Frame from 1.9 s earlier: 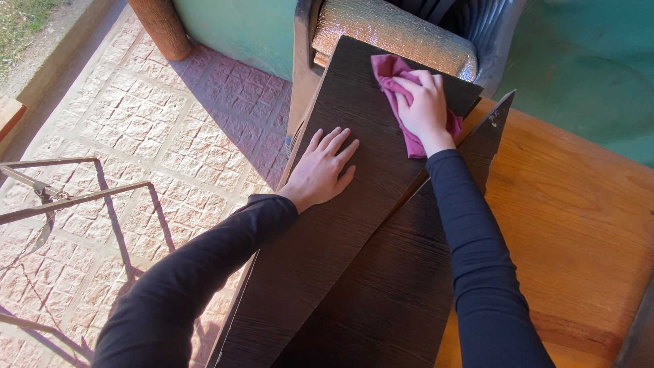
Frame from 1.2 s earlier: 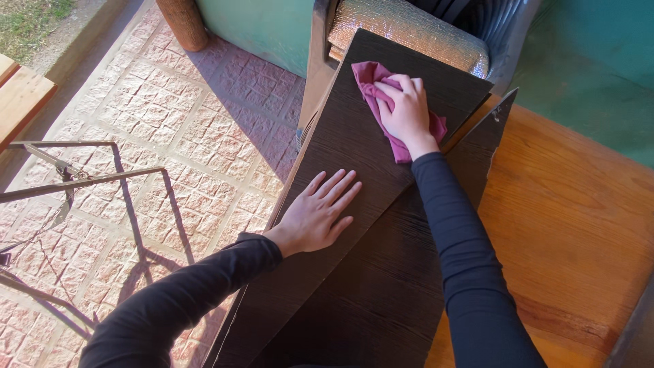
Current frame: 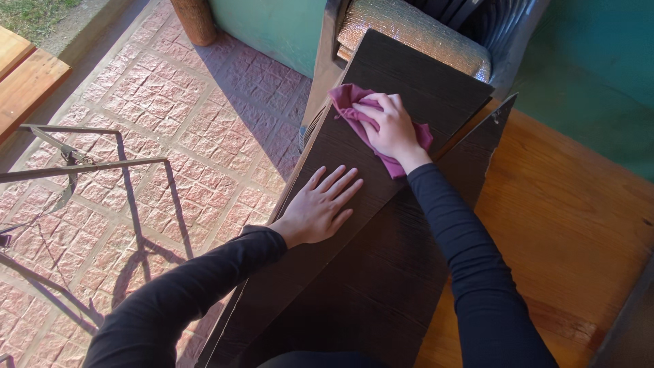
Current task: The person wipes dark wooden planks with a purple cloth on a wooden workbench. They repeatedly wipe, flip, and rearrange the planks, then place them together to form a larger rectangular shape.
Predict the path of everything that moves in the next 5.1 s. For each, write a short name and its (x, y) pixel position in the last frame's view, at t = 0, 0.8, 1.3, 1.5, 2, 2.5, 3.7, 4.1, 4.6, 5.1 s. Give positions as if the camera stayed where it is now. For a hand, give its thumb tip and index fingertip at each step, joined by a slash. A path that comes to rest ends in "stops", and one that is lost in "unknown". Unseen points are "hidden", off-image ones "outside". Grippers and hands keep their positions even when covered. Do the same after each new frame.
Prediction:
purple cloth: (376, 127) (370, 149) (355, 169) (340, 192) (340, 193) (330, 217) (294, 298) (254, 356) outside outside
left hand: (351, 213)/(362, 182) (315, 272)/(327, 240) (313, 272)/(326, 242) (315, 272)/(327, 243) (298, 296)/(309, 266) (275, 322)/(288, 293) outside/(234, 361) outside (234, 355)/(251, 323) (273, 323)/(261, 300)
right hand: (361, 121)/(352, 106) (353, 141)/(345, 125) (338, 160)/(332, 144) (322, 185)/(310, 169) (324, 185)/(314, 168) (314, 209)/(303, 193) (278, 288)/(265, 272) (242, 348)/(222, 335) outside outside/(402, 349)

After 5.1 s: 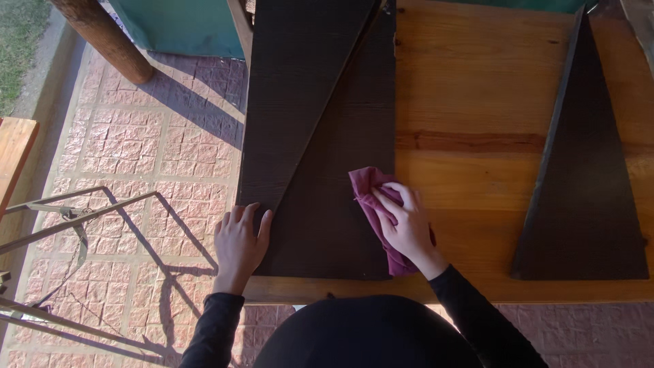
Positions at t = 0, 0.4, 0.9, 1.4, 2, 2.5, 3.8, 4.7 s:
purple cloth: (388, 220) (537, 208) (580, 245) (575, 246) outside outside hidden hidden
tapered dark wooden plank: (296, 70) (296, 70) (296, 70) (296, 70) (296, 70) (296, 70) (296, 70) (305, 96)
left hand: (271, 214)/(258, 207) (362, 206)/(337, 192) (533, 242)/(515, 218) (534, 246)/(525, 224) (551, 220)/(532, 207) (641, 237)/(627, 215) (378, 204)/(363, 181) (280, 158)/(275, 179)
right hand: (377, 207)/(371, 189) (516, 190)/(521, 171) (550, 231)/(554, 210) (545, 229)/(547, 210) outside outside (459, 206)/(467, 185) (308, 159)/(301, 165)

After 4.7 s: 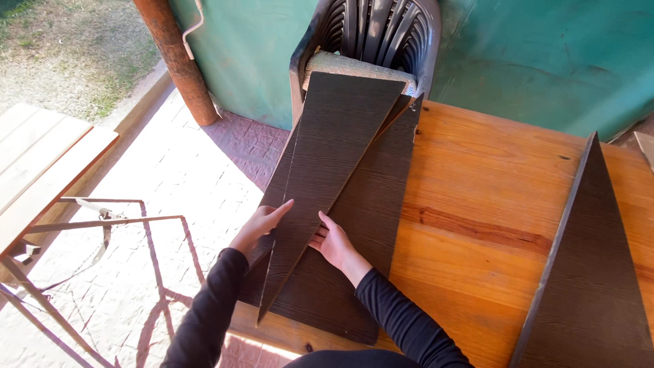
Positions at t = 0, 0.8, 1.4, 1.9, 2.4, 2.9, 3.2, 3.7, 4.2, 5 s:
tapered dark wooden plank: (329, 158) (328, 170) (379, 156) (463, 181) (493, 209) (491, 211) (504, 208) (516, 198) stops
left hand: (294, 203)/(285, 222) (307, 230)/(290, 229) (335, 169)/(338, 184) (442, 184)/(428, 190) (486, 203)/(468, 211) (499, 201)/(477, 209) (504, 199)/(480, 204) (514, 201)/(475, 201) (512, 210)/(474, 210) (557, 311)/(544, 278)
right hand: (318, 210)/(311, 216) (354, 137)/(361, 152) (412, 147)/(415, 156) (503, 171)/(501, 180) (528, 189)/(521, 197) (528, 189)/(520, 199) (552, 190)/(554, 195) (551, 208)/(569, 195) (532, 224)/(550, 209) outside

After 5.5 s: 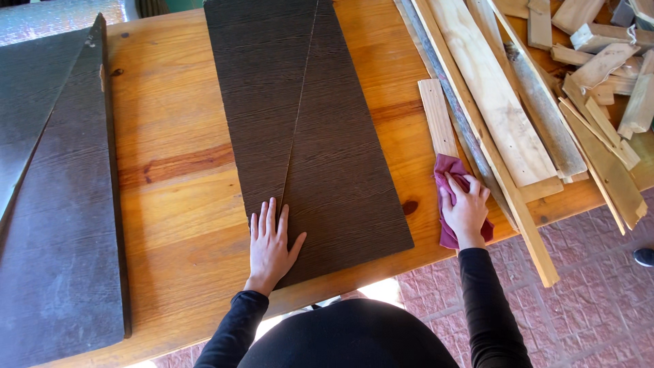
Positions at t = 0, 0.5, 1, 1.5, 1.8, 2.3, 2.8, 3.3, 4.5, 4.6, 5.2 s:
purple cloth: (458, 201) (412, 197) (272, 222) (100, 237) (62, 188) (99, 97) (118, 53) (103, 93) (96, 120) (94, 136) (84, 163)
left hand: (307, 233)/(287, 206) (302, 234)/(282, 207) (174, 254)/(151, 222) (50, 277)/(26, 253) (69, 234)/(51, 208) (102, 125)/(94, 104) (95, 123)/(86, 100) (99, 126)/(90, 105) (81, 193)/(70, 170) (78, 199)/(68, 176) (79, 200)/(71, 180)
right hand: (442, 191)/(446, 174) (403, 185)/(402, 167) (258, 210)/(252, 192) (83, 229)/(63, 210) (49, 178)/(19, 162) (86, 90)/(70, 75) (104, 48)/(96, 35) (90, 92)/(78, 81) (81, 120)/(71, 108) (83, 139)/(66, 128) (73, 164)/(55, 156)

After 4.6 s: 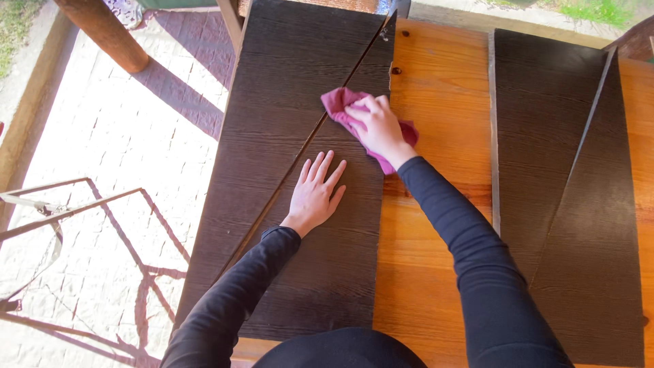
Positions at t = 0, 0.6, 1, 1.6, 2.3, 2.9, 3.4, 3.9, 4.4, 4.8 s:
purple cloth: (366, 127) (350, 155) (351, 156) (335, 195) (336, 197) (325, 235) (320, 287) (301, 323) (262, 313) (264, 322)
left hand: (344, 187)/(346, 162) (344, 188)/(345, 167) (331, 218)/(336, 197) (326, 232)/(333, 211) (322, 316)/(329, 292) (317, 333)/(327, 312) (307, 342)/(320, 328) (300, 349)/(303, 342) (290, 355)/(287, 353) (279, 357)/(274, 357)
right hand: (351, 125)/(345, 110) (341, 148)/(332, 135) (338, 148)/(331, 135) (327, 187)/(314, 174) (323, 181)/(318, 168) (314, 216)/(307, 206) (310, 269)/(299, 257) (298, 312)/(281, 303) (260, 313)/(242, 307) (251, 314)/(239, 310)

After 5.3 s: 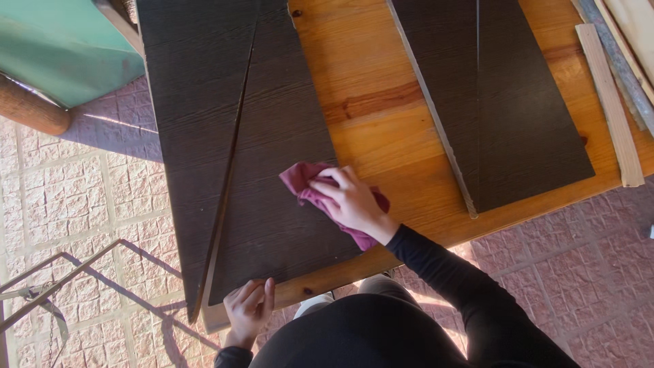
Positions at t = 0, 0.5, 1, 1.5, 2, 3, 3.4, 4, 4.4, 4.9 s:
purple cloth: (332, 202) (492, 148) (509, 166) (506, 166) (623, 133) (613, 143) (622, 138) stops
left hand: (270, 281)/(265, 301) (431, 181)/(424, 169) (512, 158)/(505, 140) (503, 164)/(493, 144) (583, 140)/(570, 118) (594, 138)/(577, 114) (498, 149)/(485, 126) (487, 157)/(480, 131) (494, 153)/(476, 127) (291, 139)/(241, 129)
right hand: (320, 196)/(311, 183) (494, 133)/(494, 115) (514, 155)/(510, 138) (511, 153)/(507, 139) (640, 111)/outside (610, 127)/(624, 100) (525, 138)/(529, 112) (497, 152)/(501, 121) (497, 153)/(500, 123) (368, 152)/(357, 124)

